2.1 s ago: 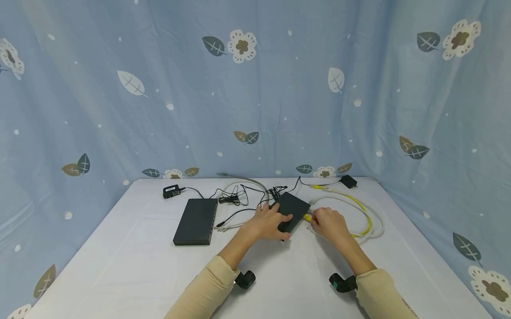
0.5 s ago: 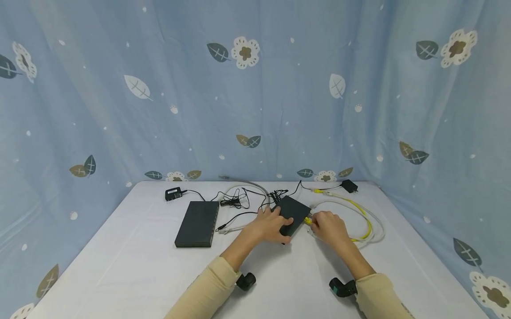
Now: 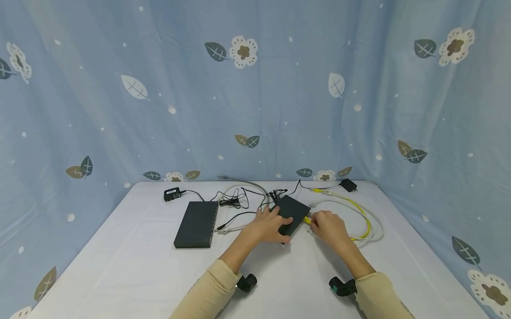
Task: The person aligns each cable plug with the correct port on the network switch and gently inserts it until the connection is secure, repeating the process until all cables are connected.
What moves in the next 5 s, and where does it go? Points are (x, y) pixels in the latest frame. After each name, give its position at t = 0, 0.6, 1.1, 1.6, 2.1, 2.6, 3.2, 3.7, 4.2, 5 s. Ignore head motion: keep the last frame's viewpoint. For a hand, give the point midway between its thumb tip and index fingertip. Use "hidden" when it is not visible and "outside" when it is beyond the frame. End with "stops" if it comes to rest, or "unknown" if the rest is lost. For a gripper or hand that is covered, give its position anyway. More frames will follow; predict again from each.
right hand: (313, 228) (312, 227) (312, 225) (314, 223) (318, 231) (320, 241) (319, 239) (320, 236) (318, 235) (317, 227)

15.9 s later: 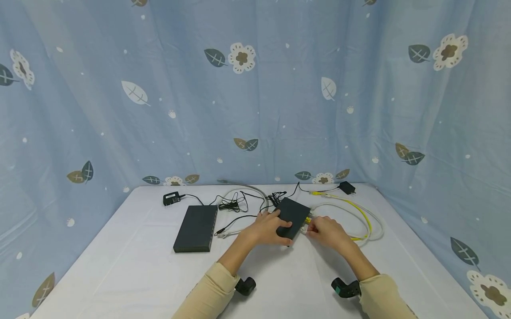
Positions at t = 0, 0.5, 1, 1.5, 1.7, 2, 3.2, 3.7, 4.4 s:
small black network switch: (291, 220) (291, 220) (290, 220) (291, 219) (291, 219) (292, 222) (301, 227) stops
right hand: (308, 237) (308, 237) (307, 236) (307, 236) (307, 236) (311, 236) (325, 235) stops

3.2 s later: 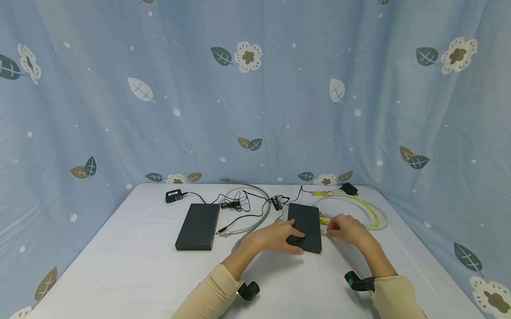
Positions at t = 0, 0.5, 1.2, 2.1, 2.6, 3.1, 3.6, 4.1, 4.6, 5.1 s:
left hand: (304, 248) (302, 238) (290, 218) (225, 213) (207, 213) (208, 217) (210, 225) unknown
right hand: (328, 237) (328, 237) (329, 238) (329, 238) (329, 237) (329, 237) (323, 226) (306, 220) (283, 218) (258, 220)

